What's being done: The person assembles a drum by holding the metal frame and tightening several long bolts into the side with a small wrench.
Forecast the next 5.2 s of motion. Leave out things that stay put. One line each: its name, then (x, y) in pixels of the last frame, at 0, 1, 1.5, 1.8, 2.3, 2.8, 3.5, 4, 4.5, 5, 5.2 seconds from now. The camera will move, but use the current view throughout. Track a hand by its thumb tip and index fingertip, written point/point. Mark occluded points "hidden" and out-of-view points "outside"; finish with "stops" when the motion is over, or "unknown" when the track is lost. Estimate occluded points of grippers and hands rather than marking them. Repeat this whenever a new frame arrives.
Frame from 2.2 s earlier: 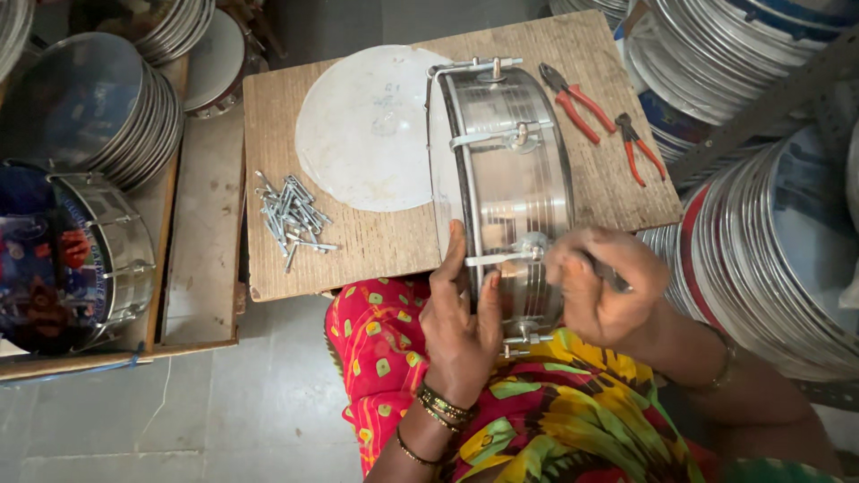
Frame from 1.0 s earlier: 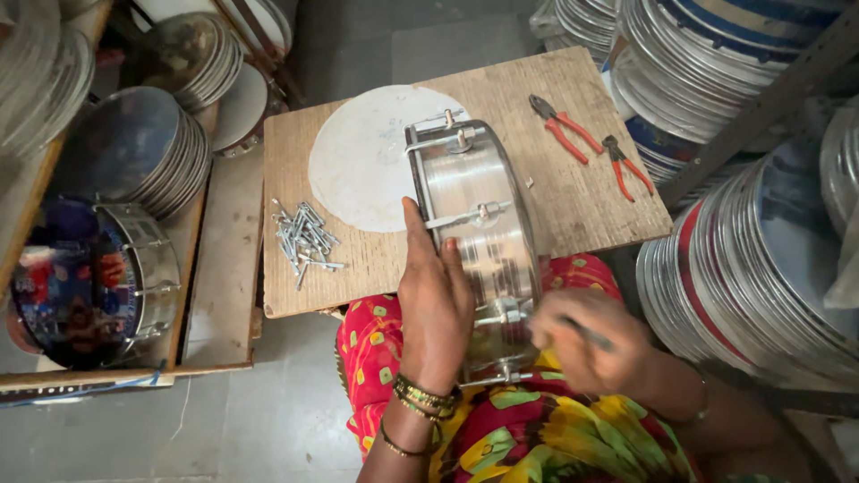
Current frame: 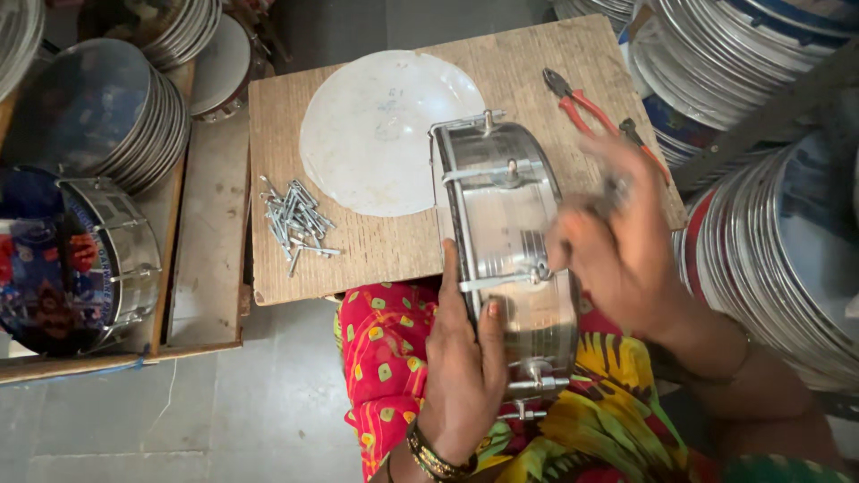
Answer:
steel drum with tension bolts: (506, 262) (511, 267) (512, 261) (508, 271) (508, 264) (499, 276) (503, 271) (507, 269) (507, 272) (510, 276) (508, 281)
small steel wrench: (591, 215) (559, 224) (611, 274) (551, 227) (590, 243) (636, 266) (590, 215) (574, 242) (601, 289) (541, 226) (581, 220)
left hand: (488, 302)/(443, 247) (495, 312)/(450, 259) (496, 312)/(451, 256) (489, 312)/(446, 257) (489, 315)/(448, 261) (474, 312)/(440, 259) (480, 314)/(444, 261) (490, 315)/(449, 261) (489, 316)/(449, 261) (490, 320)/(452, 264) (484, 321)/(448, 265)
right hand: (575, 218)/(581, 149) (555, 194)/(542, 138) (583, 273)/(605, 232) (540, 195)/(521, 148) (576, 252)/(581, 199) (613, 261)/(652, 207) (570, 208)/(570, 150) (560, 246)/(559, 193) (576, 286)/(586, 247) (518, 213)/(504, 176) (568, 215)/(564, 161)

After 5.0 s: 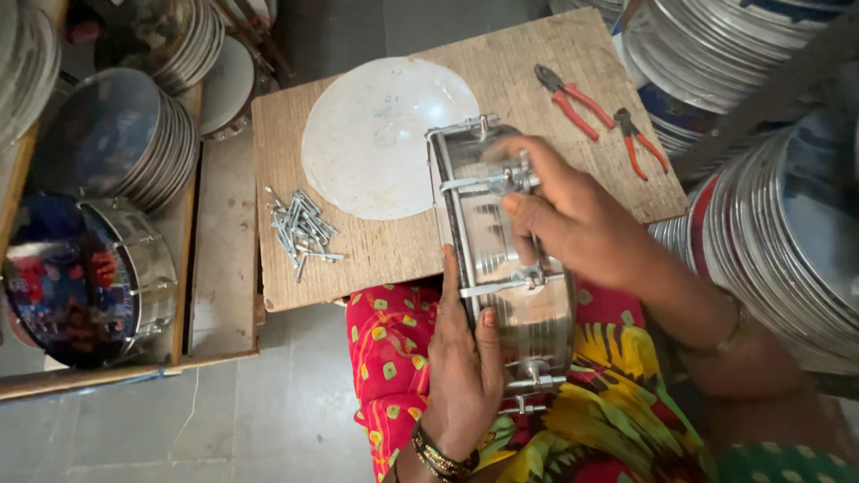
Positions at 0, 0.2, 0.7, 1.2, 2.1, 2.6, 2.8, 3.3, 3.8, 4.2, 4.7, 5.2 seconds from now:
steel drum with tension bolts: (502, 266) (501, 270) (502, 262) (496, 275) (499, 288) (501, 267) (492, 280) (456, 288) (443, 295) (482, 245) (468, 227) (485, 220)
small steel wrench: (532, 215) (569, 206) (564, 242) (605, 249) (544, 214) (586, 234) hidden hidden hidden hidden (546, 201) (644, 220)
left hand: (484, 310)/(445, 257) (478, 311)/(442, 257) (485, 308)/(443, 253) (475, 307)/(438, 253) (472, 313)/(433, 258) (474, 301)/(419, 248) (487, 286)/(424, 232) (432, 248)/(426, 237) (389, 291)/(385, 279) (452, 309)/(440, 296) (434, 265)/(380, 223) (470, 252)/(471, 227)
right hand: (508, 202)/(493, 166) (555, 202)/(549, 149) (551, 249)/(550, 205) (582, 253)/(599, 204) (527, 179)/(510, 133) (598, 203)/(588, 200) (565, 232)/(553, 235) (521, 253)/(510, 260) (524, 259)/(509, 261) (530, 251)/(513, 264) (558, 183)/(545, 185) (671, 204)/(682, 180)

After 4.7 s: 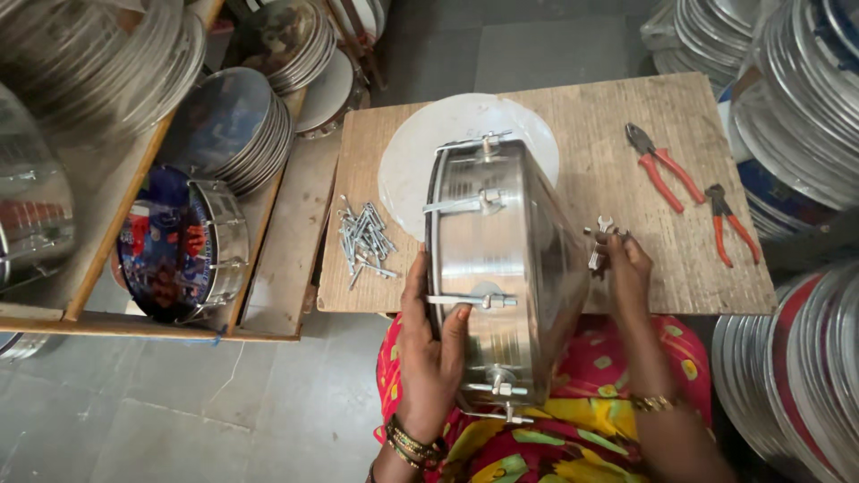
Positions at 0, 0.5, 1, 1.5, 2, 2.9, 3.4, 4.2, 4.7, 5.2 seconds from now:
steel drum with tension bolts: (502, 275) (518, 274) (517, 280) (523, 279) stops
small steel wrench: (597, 255) (681, 310) (581, 350) (643, 273) (591, 259) (645, 282) (594, 262) (581, 265) (615, 349) (640, 347)
left hand: (462, 305)/(420, 255) (498, 302)/(503, 278) (508, 312)/(511, 291) (511, 316)/(514, 291) (515, 323)/(520, 298) (500, 322)/(455, 263) (507, 328)/(460, 267) stops
right hand: (613, 239)/(599, 238) (714, 300)/(730, 279) (593, 388)/(614, 397) (633, 262)/(637, 227) (591, 235)/(582, 212) (641, 277)/(663, 237) (582, 255)/(580, 221) (573, 242)/(559, 218) (588, 325)/(610, 304) (618, 336)/(636, 309)

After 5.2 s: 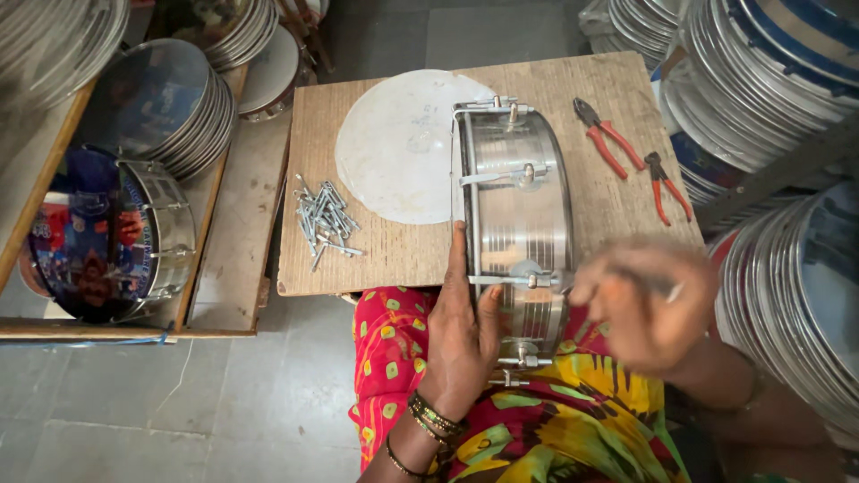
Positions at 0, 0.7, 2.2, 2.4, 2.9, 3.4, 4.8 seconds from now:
steel drum with tension bolts: (513, 239) (509, 240) (514, 241) (515, 241) (508, 234) (516, 260) (503, 253)
small steel wrench: (631, 282) (631, 267) (609, 235) (572, 313) (590, 221) (568, 232) (663, 288)
left hand: (493, 285)/(449, 229) (490, 284)/(446, 230) (491, 283)/(453, 230) (497, 285)/(455, 232) (487, 281)/(449, 228) (496, 286)/(440, 218) (466, 246)/(431, 193)
right hand: (607, 277)/(628, 245) (606, 253)/(623, 219) (587, 231)/(596, 182) (563, 310)/(557, 300) (565, 218)/(570, 172) (552, 221)/(532, 199) (649, 279)/(681, 246)

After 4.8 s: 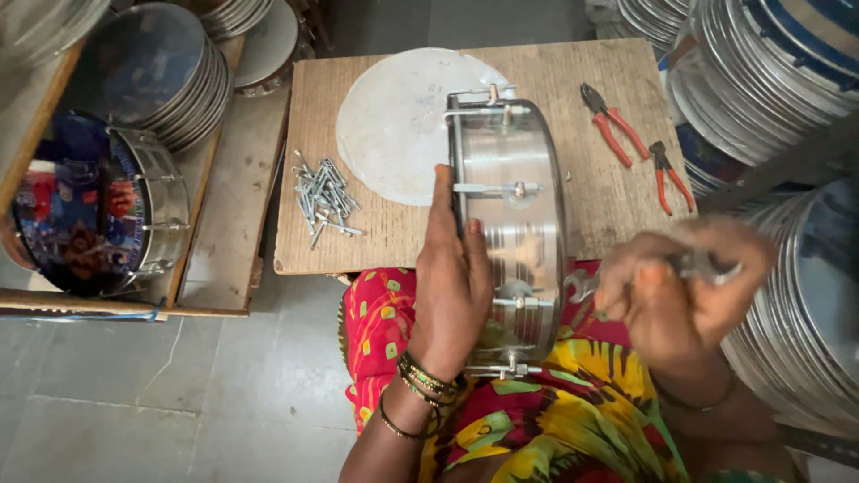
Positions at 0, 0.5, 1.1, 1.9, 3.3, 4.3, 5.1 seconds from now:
small steel wrench: (664, 272) (573, 322) (584, 257) (587, 271) (591, 306) (610, 226) (601, 219)
left hand: (469, 227)/(436, 172) (459, 213)/(421, 163) (462, 213)/(425, 163) (486, 281)/(452, 229) (491, 300)/(464, 243) stops
right hand: (650, 264)/(684, 231) (573, 341)/(578, 338) (564, 269)/(567, 229) (566, 283)/(569, 275) (599, 318)/(596, 297) (600, 222)/(614, 171) (583, 209)/(580, 161)

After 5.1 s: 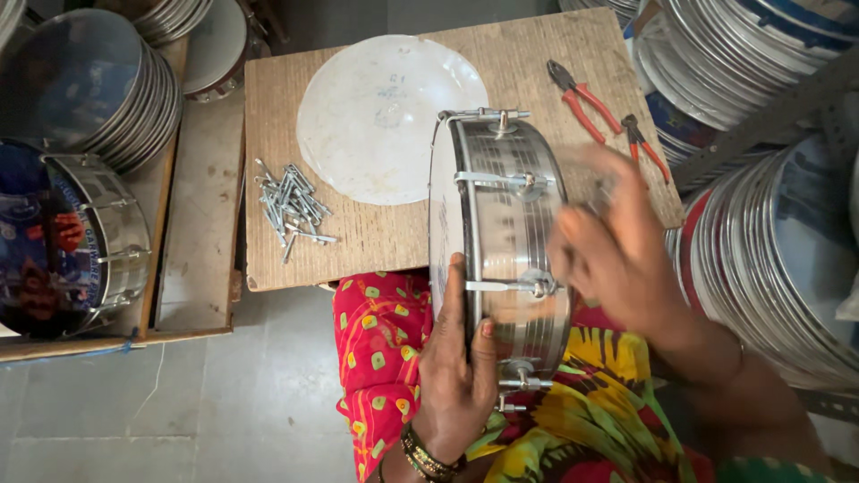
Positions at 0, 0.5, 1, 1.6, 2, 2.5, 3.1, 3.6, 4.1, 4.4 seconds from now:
steel drum with tension bolts: (501, 258) (501, 255) (497, 259) (505, 253) (505, 268) (516, 281) (522, 276) (496, 282) stops
small steel wrench: (587, 221) (600, 324) (602, 224) (610, 257) (595, 236) (600, 282) (666, 265) (585, 263) (565, 321) (533, 205)
left hand: (482, 320)/(444, 265) (482, 320)/(444, 265) (476, 314)/(439, 260) (481, 319)/(441, 262) (485, 306)/(444, 247) (491, 249)/(456, 182) (497, 315)/(469, 251) (457, 334)/(423, 274) (455, 343)/(420, 283) (455, 344)/(418, 286)
right hand: (567, 211)/(559, 160) (590, 314)/(598, 287) (589, 219)/(592, 160) (591, 262)/(609, 216) (573, 241)/(587, 190) (580, 287)/(601, 240) (659, 270)/(710, 232) (561, 262)/(580, 210) (575, 311)/(584, 290) (525, 180)/(502, 147)

